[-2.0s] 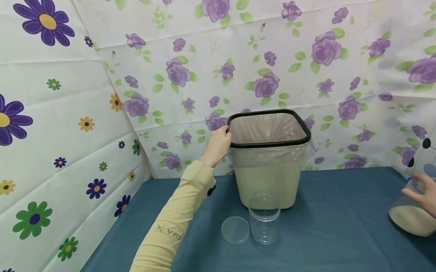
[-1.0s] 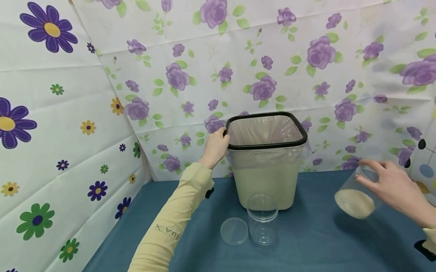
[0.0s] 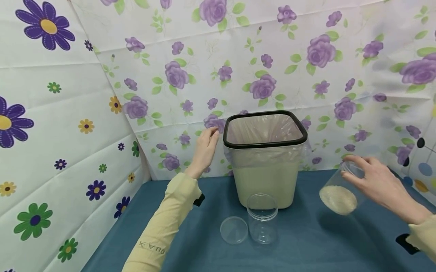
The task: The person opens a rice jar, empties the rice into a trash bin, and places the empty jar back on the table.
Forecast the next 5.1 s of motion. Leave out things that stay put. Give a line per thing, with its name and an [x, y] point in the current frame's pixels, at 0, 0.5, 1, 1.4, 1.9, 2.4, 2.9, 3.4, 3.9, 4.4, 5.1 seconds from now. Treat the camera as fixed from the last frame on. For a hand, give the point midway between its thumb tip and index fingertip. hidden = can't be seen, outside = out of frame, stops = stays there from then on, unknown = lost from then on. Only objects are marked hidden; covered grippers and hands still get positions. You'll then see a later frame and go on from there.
clear plastic rice jar: [343, 189] [336, 188] [326, 186] [320, 186] [305, 188] [292, 189] [284, 186] [279, 185] [276, 184] [272, 188] [269, 193]
clear plastic rice jar lid: [353, 169] [347, 168] [338, 166] [333, 164] [318, 165] [304, 165] [294, 164] [289, 164] [285, 165] [284, 168] [282, 172]
left hand: [216, 130] [224, 139] [238, 149] [252, 159] [268, 171] [279, 178] [278, 179] [277, 181] [272, 180] [270, 180] [267, 182]
right hand: [335, 165] [329, 163] [322, 161] [316, 159] [300, 160] [287, 161] [280, 159] [273, 158] [272, 156] [270, 158] [270, 165]

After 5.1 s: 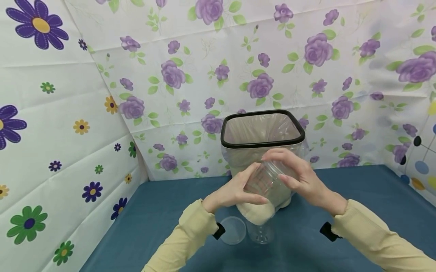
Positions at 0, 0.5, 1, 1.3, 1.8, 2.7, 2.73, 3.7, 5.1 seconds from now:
right hand: [267, 165] [271, 162] [270, 153] [264, 159] [261, 160] [265, 166] [265, 167] [269, 157] [263, 162]

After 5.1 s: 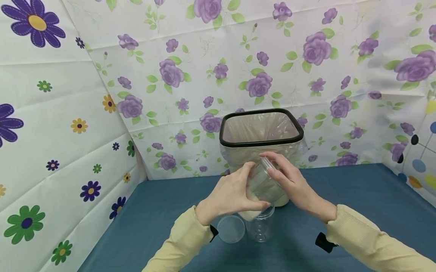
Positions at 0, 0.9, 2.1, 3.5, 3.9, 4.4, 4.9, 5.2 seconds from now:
right hand: [261, 161] [265, 166] [264, 158] [262, 166] [269, 159] [270, 158] [262, 164] [261, 165]

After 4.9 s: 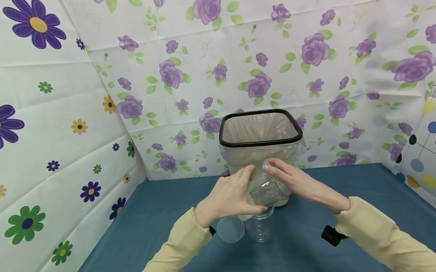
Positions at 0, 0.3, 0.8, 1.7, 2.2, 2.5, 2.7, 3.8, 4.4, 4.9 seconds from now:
clear plastic rice jar: [260, 190] [259, 190] [256, 192] [249, 189] [242, 185] [240, 184] [239, 183] [230, 175] [223, 168] [217, 164]
clear plastic rice jar lid: [276, 176] [275, 176] [273, 175] [282, 174] [289, 177] [291, 180] [293, 181] [289, 204] [290, 215] [290, 219]
left hand: [256, 187] [256, 187] [253, 188] [246, 184] [240, 180] [238, 178] [236, 177] [227, 169] [218, 162] [214, 158]
right hand: [262, 164] [261, 165] [258, 166] [266, 163] [273, 167] [276, 169] [277, 173] [275, 197] [276, 208] [277, 211]

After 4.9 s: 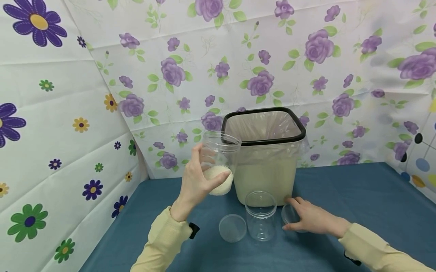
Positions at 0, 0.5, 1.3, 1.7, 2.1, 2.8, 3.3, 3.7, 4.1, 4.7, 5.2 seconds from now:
clear plastic rice jar: [219, 162] [216, 161] [209, 158] [207, 158] [206, 157] [203, 155] [202, 154] [200, 150] [197, 146] [196, 139] [194, 136]
left hand: [216, 157] [212, 155] [205, 152] [203, 152] [202, 152] [200, 149] [199, 148] [197, 146] [195, 140] [193, 134] [191, 131]
right hand: [279, 210] [280, 216] [281, 219] [285, 210] [292, 193] [302, 165] [305, 152] [305, 142] [304, 126] [292, 116] [281, 115]

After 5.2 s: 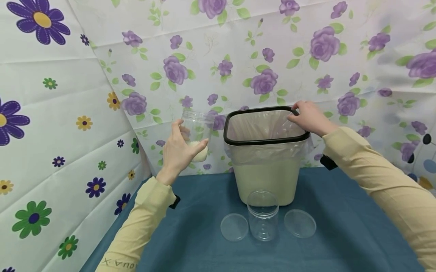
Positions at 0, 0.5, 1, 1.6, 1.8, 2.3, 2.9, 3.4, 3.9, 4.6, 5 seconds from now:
clear plastic rice jar: [196, 135] [196, 127] [203, 120] [211, 116] [213, 115] [217, 113] [221, 112] [223, 113] [225, 114] [231, 113] [236, 113]
left hand: [194, 130] [194, 122] [201, 116] [208, 114] [210, 114] [212, 114] [216, 112] [220, 112] [222, 112] [226, 111] [232, 109]
right hand: [285, 114] [287, 121] [292, 120] stops

